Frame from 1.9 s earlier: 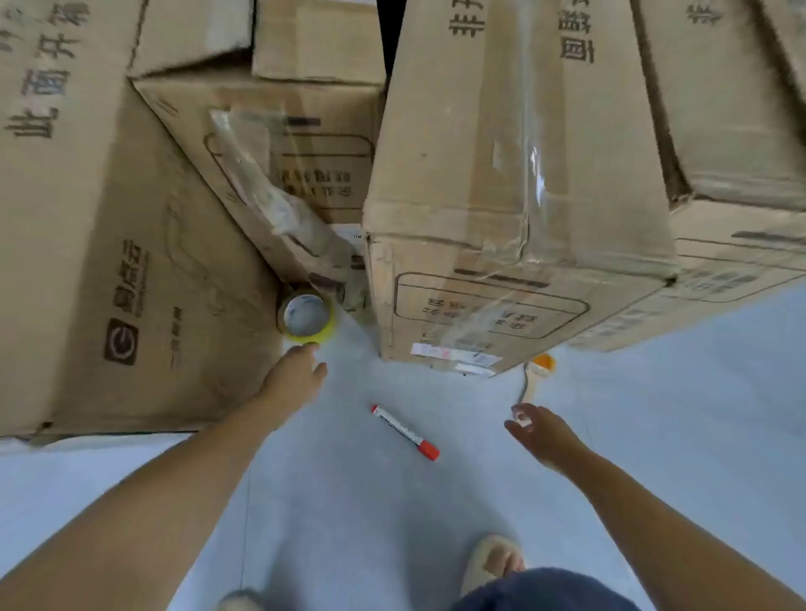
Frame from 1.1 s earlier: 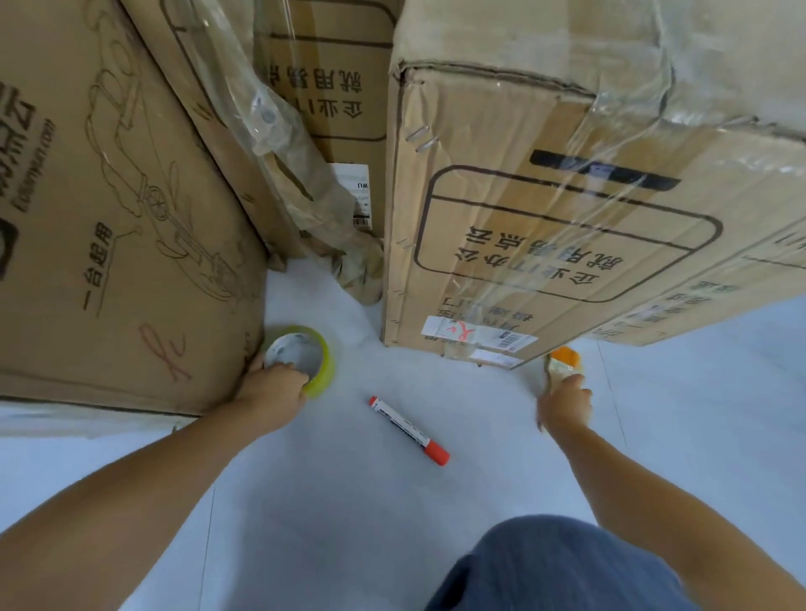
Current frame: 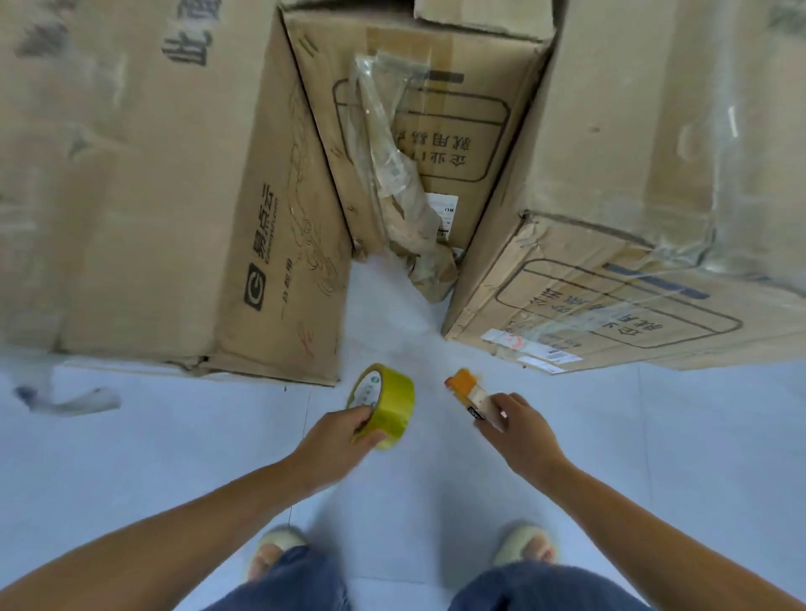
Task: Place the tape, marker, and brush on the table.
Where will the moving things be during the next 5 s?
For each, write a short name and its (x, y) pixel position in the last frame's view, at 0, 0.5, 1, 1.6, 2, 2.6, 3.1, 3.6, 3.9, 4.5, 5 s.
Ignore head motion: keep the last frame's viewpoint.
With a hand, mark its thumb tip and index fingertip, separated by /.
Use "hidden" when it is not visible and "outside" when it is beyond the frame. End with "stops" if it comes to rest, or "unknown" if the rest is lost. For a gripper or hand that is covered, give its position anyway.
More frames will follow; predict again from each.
red and white marker: (474, 409) outside hidden hidden hidden hidden hidden hidden hidden hidden hidden
right hand: (477, 416)/(485, 411) outside unknown

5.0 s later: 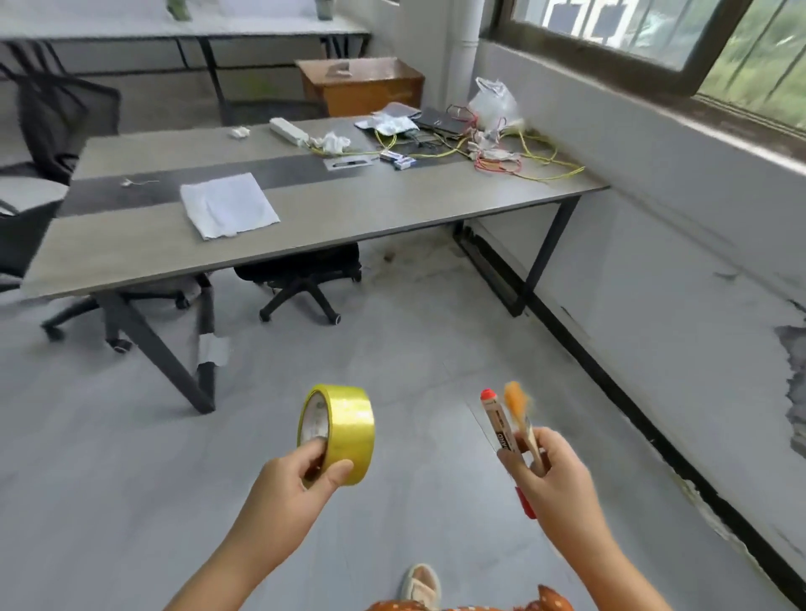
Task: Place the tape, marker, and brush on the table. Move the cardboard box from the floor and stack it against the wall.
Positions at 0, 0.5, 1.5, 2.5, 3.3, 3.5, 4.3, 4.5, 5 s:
yellow tape roll: (336, 433) (295, 263) (303, 172) (304, 177) (304, 177) (304, 177) hidden hidden hidden
red and white marker: (506, 443) (413, 259) (370, 179) (370, 178) (370, 178) (370, 178) hidden hidden hidden
wooden brush with orange bristles: (525, 425) (423, 247) (368, 172) (387, 175) (387, 175) (387, 175) hidden hidden hidden
left hand: (346, 473)/(346, 468) (305, 284)/(305, 280) (313, 177)/(309, 183) (337, 204)/(339, 210) (311, 142)/(304, 121) (307, 148)/(305, 124) (358, 271)/(390, 249) (344, 380)/(378, 365) outside
right hand: (501, 465)/(514, 474) (410, 268)/(416, 268) (371, 179)/(376, 177) (391, 172)/(395, 172) (395, 157)/(413, 143) (392, 170)/(410, 145) (356, 409)/(378, 383) (256, 567)/outside outside

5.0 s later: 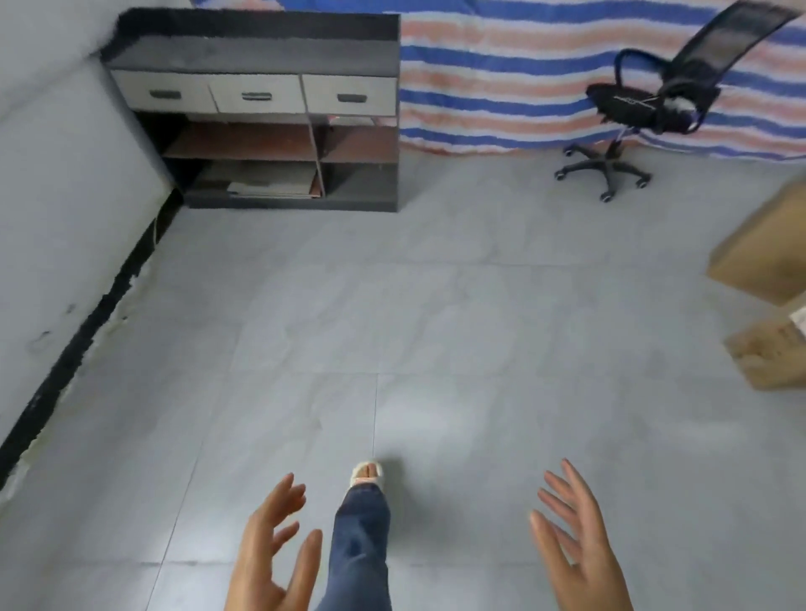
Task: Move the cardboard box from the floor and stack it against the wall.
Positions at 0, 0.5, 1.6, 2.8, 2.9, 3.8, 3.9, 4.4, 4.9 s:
cardboard box with loose top flaps: (768, 246) (768, 246) (768, 246) (768, 246) (768, 246) outside outside outside outside
left hand: (321, 559)/(309, 493) (420, 261)/(433, 227) (684, 115)/(714, 86) outside outside (799, 188)/(797, 194) outside outside outside
right hand: (522, 516)/(556, 474) (557, 281)/(600, 269) (799, 146)/outside outside outside (800, 204)/(794, 227) outside/(805, 224) outside outside

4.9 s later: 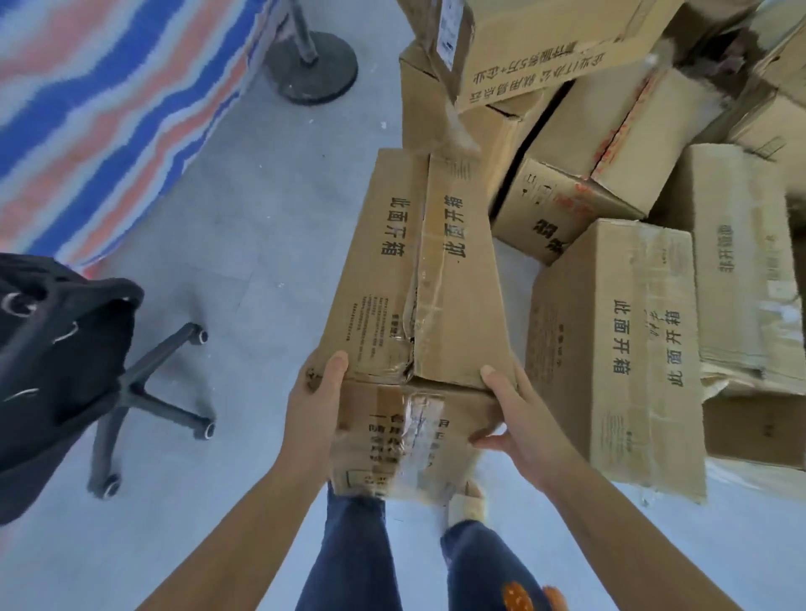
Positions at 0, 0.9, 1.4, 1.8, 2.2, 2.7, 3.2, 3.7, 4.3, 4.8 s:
cardboard box with loose top flaps: (416, 315) outside outside hidden hidden hidden hidden hidden hidden hidden
left hand: (342, 353)/(344, 346) outside unknown
right hand: (484, 367)/(488, 341) outside unknown

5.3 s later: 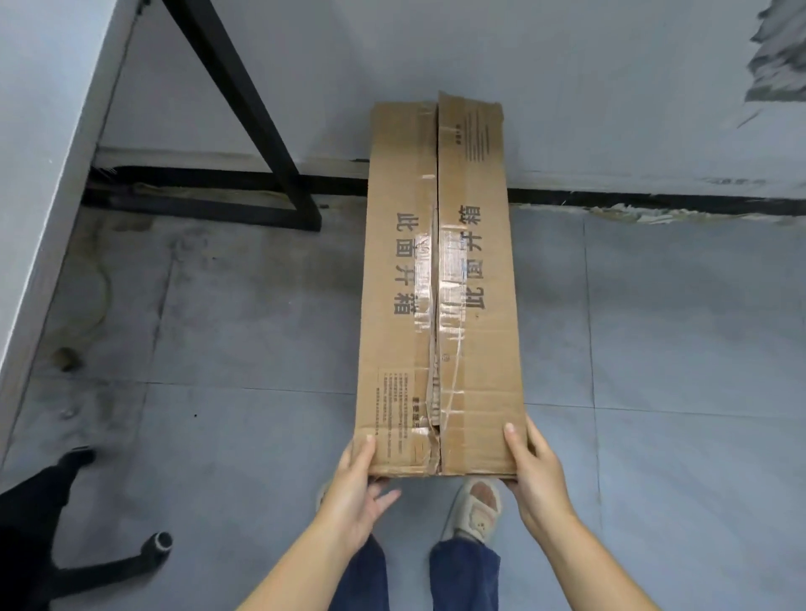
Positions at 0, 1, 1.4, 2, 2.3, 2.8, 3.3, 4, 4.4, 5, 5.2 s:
cardboard box with loose top flaps: (438, 287) (424, 259) (424, 259) (424, 259) (424, 259) (424, 259) hidden hidden hidden hidden hidden
left hand: (373, 435)/(373, 426) (368, 398)/(360, 381) unknown
right hand: (501, 418)/(501, 402) (507, 445)/(534, 386) unknown

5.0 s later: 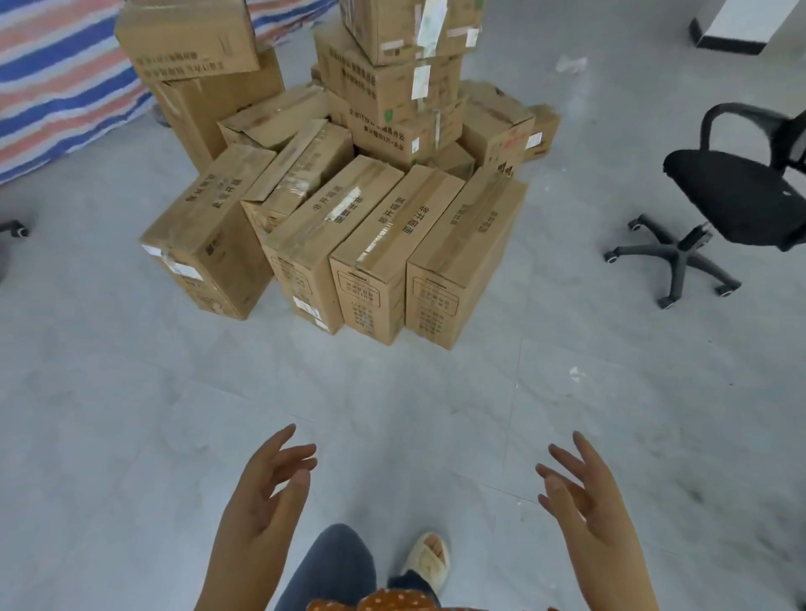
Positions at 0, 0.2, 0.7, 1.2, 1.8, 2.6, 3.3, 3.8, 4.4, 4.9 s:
taped-shut cardboard box: (463, 254) (463, 254) (463, 254) (463, 254) (479, 256) (489, 251) (507, 250) (532, 268) (482, 282) (194, 478)
left hand: (310, 470)/(309, 424) (344, 367)/(344, 337) (390, 187)/(386, 182) (423, 252)/(423, 249) (443, 264)/(436, 269) (467, 232)/(461, 230) (464, 198)/(452, 205) (516, 252)/(508, 252) (461, 381)/(453, 367) outside
right hand: (545, 477)/(567, 431) (530, 409)/(547, 367) (503, 249)/(518, 225) (468, 265)/(481, 262) (484, 281)/(489, 280) (522, 239)/(519, 235) (548, 216)/(546, 209) (639, 256)/(629, 242) (644, 339)/(624, 304) outside

